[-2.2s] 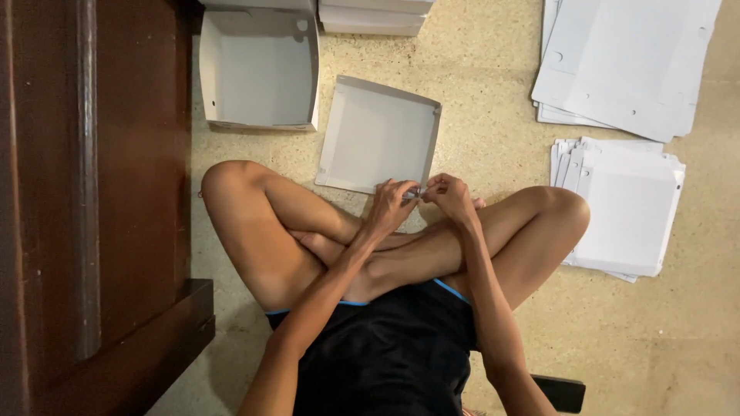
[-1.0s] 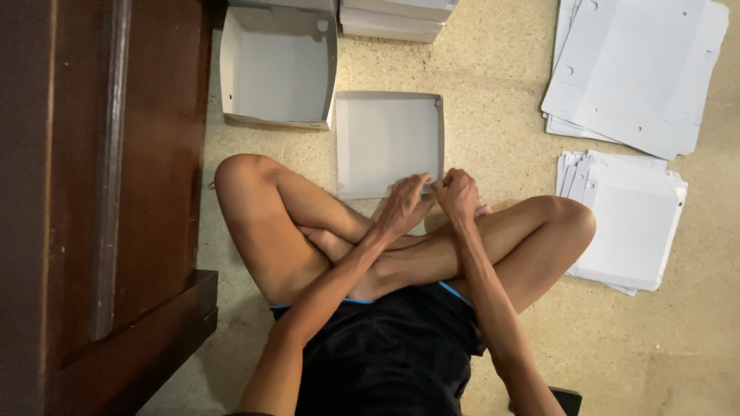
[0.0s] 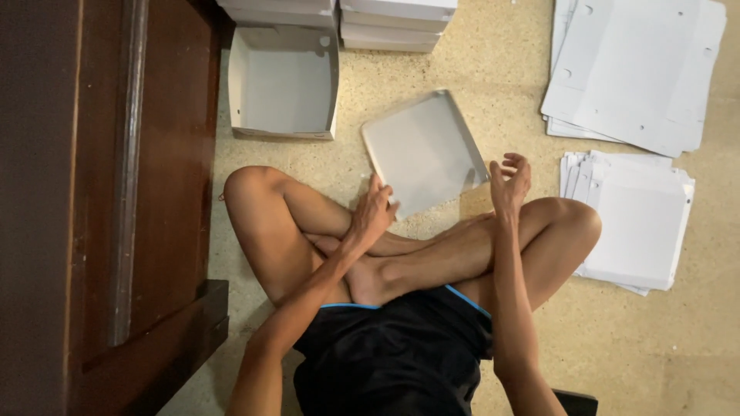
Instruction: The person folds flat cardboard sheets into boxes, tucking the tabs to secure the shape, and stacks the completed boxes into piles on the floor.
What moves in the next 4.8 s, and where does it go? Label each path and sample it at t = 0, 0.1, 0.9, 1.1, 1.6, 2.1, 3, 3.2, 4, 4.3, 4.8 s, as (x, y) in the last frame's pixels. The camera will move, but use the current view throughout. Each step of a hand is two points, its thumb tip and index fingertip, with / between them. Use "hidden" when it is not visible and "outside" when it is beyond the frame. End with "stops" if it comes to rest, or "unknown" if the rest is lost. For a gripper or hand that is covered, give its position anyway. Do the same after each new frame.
shallow white cardboard lid: (424, 155) (421, 158) (395, 170) (394, 168) (393, 169) (393, 169) (392, 168) (393, 168) (388, 163) (386, 160) (382, 153)
left hand: (397, 204)/(390, 198) (406, 229)/(401, 204) (435, 227)/(431, 228) (435, 227)/(433, 226) (433, 226)/(437, 225) (430, 224)/(434, 226) (425, 225)/(434, 228) (427, 227)/(436, 225) (424, 210)/(431, 178) (428, 203)/(432, 162) (419, 196)/(421, 193)
right hand: (495, 163)/(507, 155) (489, 171)/(506, 163) (462, 162)/(476, 144) (452, 143)/(460, 127) (452, 135)/(453, 133) (453, 134)/(454, 135) (444, 142)/(447, 146) (443, 142)/(446, 146) (444, 145)/(442, 142) (439, 160)/(451, 150) (424, 202)/(425, 194)

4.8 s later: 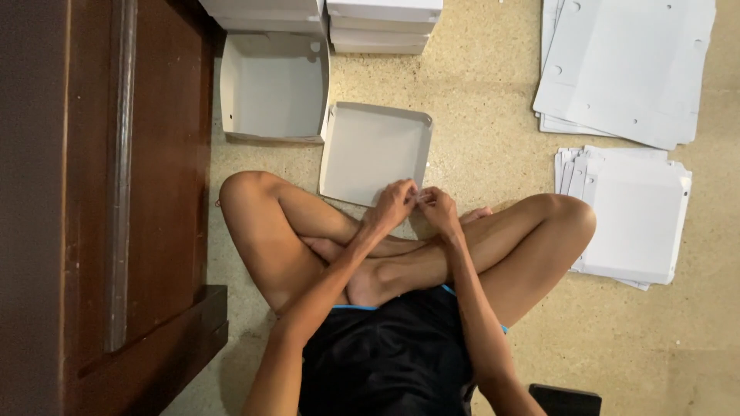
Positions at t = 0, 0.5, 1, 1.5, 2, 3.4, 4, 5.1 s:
left hand: (414, 196)/(415, 193) (411, 181)/(410, 177) (412, 173)/(409, 175) (412, 174)/(408, 176) (406, 188)/(408, 178) (425, 136)/(423, 110) (432, 126)/(431, 129) (432, 144)/(436, 140)
right hand: (420, 202)/(420, 194) (416, 193)/(424, 182) (412, 189)/(421, 180) (414, 189)/(421, 182) (410, 192)/(419, 184) (413, 197)/(422, 192) (431, 136)/(429, 136) (437, 144)/(436, 145)

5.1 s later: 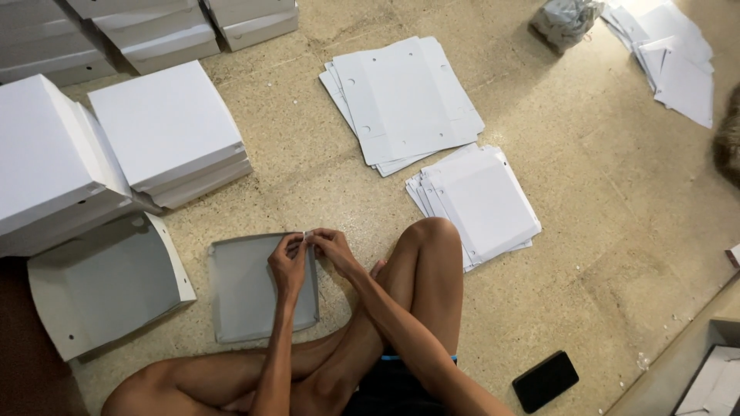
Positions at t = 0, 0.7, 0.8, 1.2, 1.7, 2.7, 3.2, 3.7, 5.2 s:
shallow white cardboard lid: (264, 287) (259, 289) (258, 289) (258, 288) (274, 276) (321, 195) (269, 236) (259, 251) (257, 247)
deep white cardboard box base: (112, 283) (112, 283) (112, 283) (112, 283) (112, 283) (112, 283) (112, 283) (270, 257) (266, 261)
left hand: (303, 242)/(304, 236) (296, 243)/(298, 238) (296, 243)/(297, 238) (299, 249)/(298, 239) (240, 268)/(195, 263) (252, 320)/(227, 301) (215, 280)/(237, 279) (233, 311)/(240, 310) (221, 319)/(224, 310)
right hand: (307, 238)/(307, 238) (299, 237)/(299, 237) (296, 238)/(296, 239) (301, 236)/(303, 237) (316, 235)/(315, 229) (368, 234)/(367, 219) (342, 251)/(329, 242) (329, 263)/(315, 255) (321, 265)/(325, 251)

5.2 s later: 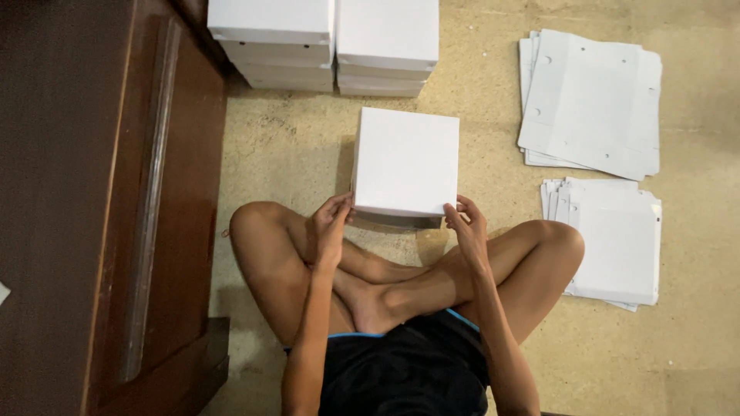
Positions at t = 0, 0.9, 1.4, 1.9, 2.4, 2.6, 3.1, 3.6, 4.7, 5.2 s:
shallow white cardboard lid: (406, 161) (421, 159) (402, 175) (402, 181) stops
left hand: (349, 201)/(352, 196) (370, 109)/(364, 113) (368, 126)/(365, 131) (372, 125)/(371, 130) (366, 200)/(351, 201) (364, 209)/(348, 205) (365, 217)/(349, 210) (364, 214)/(351, 208) (362, 216)/(350, 207) (364, 213)/(351, 191)
right hand: (448, 205)/(453, 197) (393, 217)/(396, 209) (368, 211)/(373, 210) (446, 206)/(454, 204) (444, 212)/(449, 211) (442, 212)/(446, 213) (442, 212)/(447, 214) (442, 212)/(447, 213) (442, 215)/(448, 207) (439, 218)/(447, 205)

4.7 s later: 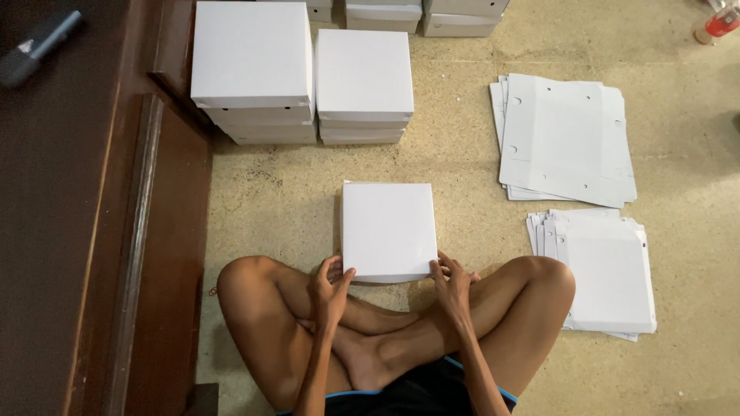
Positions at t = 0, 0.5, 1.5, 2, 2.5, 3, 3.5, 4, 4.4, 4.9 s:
shallow white cardboard lid: (388, 229) (389, 229) (387, 225) (387, 224) (386, 223) (425, 165) (373, 54) (366, 50) stops
deep white cardboard box base: (387, 237) (387, 236) (386, 233) (386, 232) (385, 231) (419, 172) (371, 71) (365, 67) stops
left hand: (353, 266)/(340, 257) (354, 263)/(341, 241) (365, 257)/(338, 229) (367, 255)/(337, 227) (351, 246)/(334, 222) (333, 234)/(295, 207) (329, 241)/(289, 227) (326, 238)/(290, 224) (326, 239)/(292, 227) (397, 232)/(367, 206)
right hand: (433, 259)/(438, 250) (430, 261)/(437, 247) (414, 255)/(433, 235) (415, 253)/(433, 233) (424, 247)/(436, 231) (467, 194)/(481, 173) (418, 71)/(428, 61) (419, 66)/(430, 62) (448, 110)/(447, 107) (466, 224)/(463, 211)

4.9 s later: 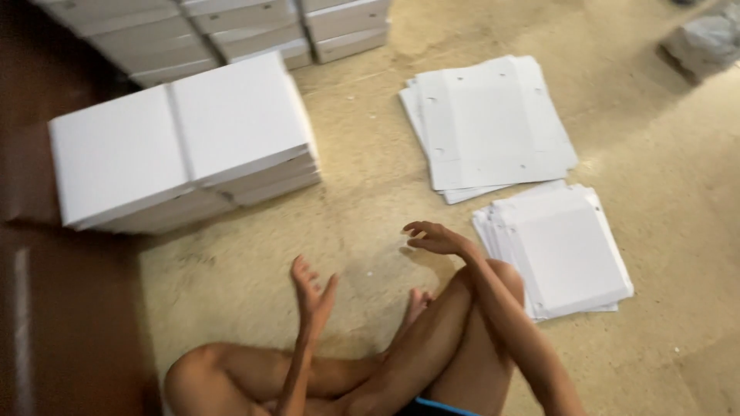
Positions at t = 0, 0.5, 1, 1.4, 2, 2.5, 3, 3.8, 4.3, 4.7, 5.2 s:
die-cut cardboard sheet with holes: (494, 122) (494, 122) (485, 127) (481, 125) (521, 30) (376, 139) (323, 267) (328, 259) (339, 257) (351, 256) (349, 250)
left hand: (335, 277)/(299, 259) (489, 180)/(479, 153) (473, 200)/(478, 164) (469, 189)/(472, 172) (483, 3)/(477, 2) (312, 162)/(318, 189) (268, 338)/(231, 319) (287, 317)/(260, 316) (273, 294)/(260, 297) (285, 290)/(274, 290) (286, 294)/(276, 292)
right hand: (410, 244)/(404, 229) (481, 183)/(487, 179) (505, 177)/(509, 177) (510, 180)/(512, 180) (490, 175)/(490, 174) (442, 181)/(441, 171) (396, 271)/(407, 239) (394, 329)/(370, 295) (360, 320)/(365, 315) (337, 317)/(346, 312) (337, 310)/(343, 305)

